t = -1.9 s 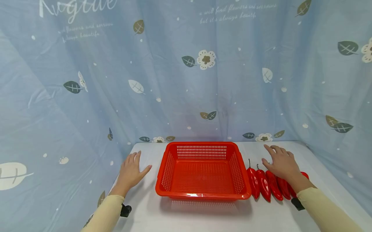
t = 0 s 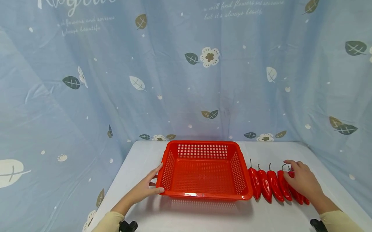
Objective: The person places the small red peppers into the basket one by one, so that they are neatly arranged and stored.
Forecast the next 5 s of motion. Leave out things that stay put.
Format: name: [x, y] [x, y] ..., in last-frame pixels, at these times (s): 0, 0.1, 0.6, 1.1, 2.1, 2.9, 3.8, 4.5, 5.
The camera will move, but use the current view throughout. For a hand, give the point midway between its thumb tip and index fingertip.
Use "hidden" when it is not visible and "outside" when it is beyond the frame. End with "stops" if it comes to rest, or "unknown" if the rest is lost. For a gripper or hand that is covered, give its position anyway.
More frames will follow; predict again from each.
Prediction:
small red pepper: [306, 198] [306, 198] [306, 198] [306, 198] [300, 181] [296, 177] [283, 170] [273, 167] [264, 165]
right hand: [287, 172] [288, 173] [297, 177] [308, 184] [306, 186] [308, 183] [298, 176] [288, 173] [281, 172]

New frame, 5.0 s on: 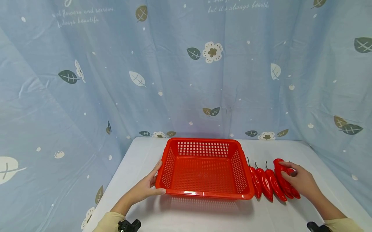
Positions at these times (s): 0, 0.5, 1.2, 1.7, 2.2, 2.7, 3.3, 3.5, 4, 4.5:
small red pepper: [282, 174] [275, 171] [265, 169] [262, 166] [258, 163] [251, 160] [241, 158] [235, 155] [228, 152] [218, 150]
right hand: [283, 171] [276, 168] [266, 167] [263, 164] [259, 161] [251, 157] [237, 154] [234, 151] [225, 147] [215, 147]

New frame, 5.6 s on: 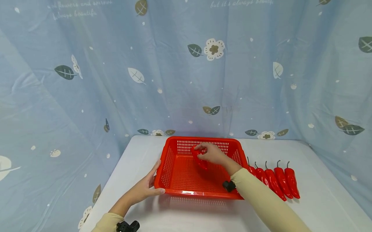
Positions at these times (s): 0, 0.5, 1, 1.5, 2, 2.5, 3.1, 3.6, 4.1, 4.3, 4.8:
small red pepper: [199, 159] [194, 160] [187, 164] [182, 168] [178, 169] stops
right hand: [195, 155] [189, 157] [182, 160] [178, 164] [178, 166] [180, 165] [183, 164] [187, 162] [195, 160] [198, 159] [207, 158]

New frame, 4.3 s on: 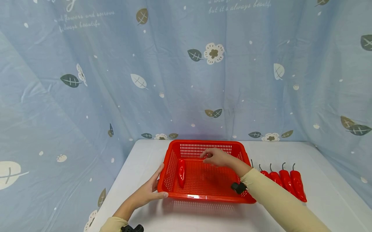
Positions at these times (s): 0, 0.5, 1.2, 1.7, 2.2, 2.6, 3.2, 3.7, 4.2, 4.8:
right hand: [201, 161] [209, 160] [226, 154] [238, 153] [254, 153] [265, 157] [280, 163] [288, 167] [297, 177] [296, 180]

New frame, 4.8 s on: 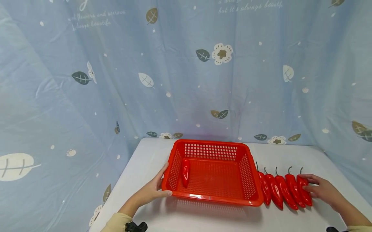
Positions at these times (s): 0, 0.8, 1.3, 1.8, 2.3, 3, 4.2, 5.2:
small red pepper: [303, 189] [302, 188] [301, 184] [297, 181] [293, 181] [286, 179] [276, 177] [269, 175]
right hand: [303, 185] [303, 185] [302, 179] [298, 175] [293, 174] [285, 174] [275, 171] [267, 169]

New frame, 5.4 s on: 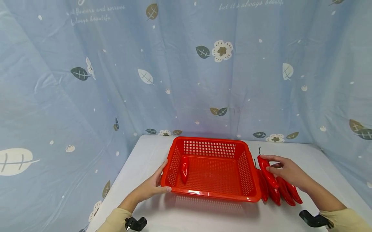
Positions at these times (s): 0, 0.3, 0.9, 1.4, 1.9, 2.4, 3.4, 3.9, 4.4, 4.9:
small red pepper: [267, 171] [265, 170] [259, 168] [251, 166] [241, 165] [236, 163] [225, 158] [219, 160] [213, 161] [208, 164]
right hand: [264, 166] [262, 165] [254, 162] [246, 159] [237, 159] [231, 157] [221, 151] [213, 154] [208, 155] [203, 159]

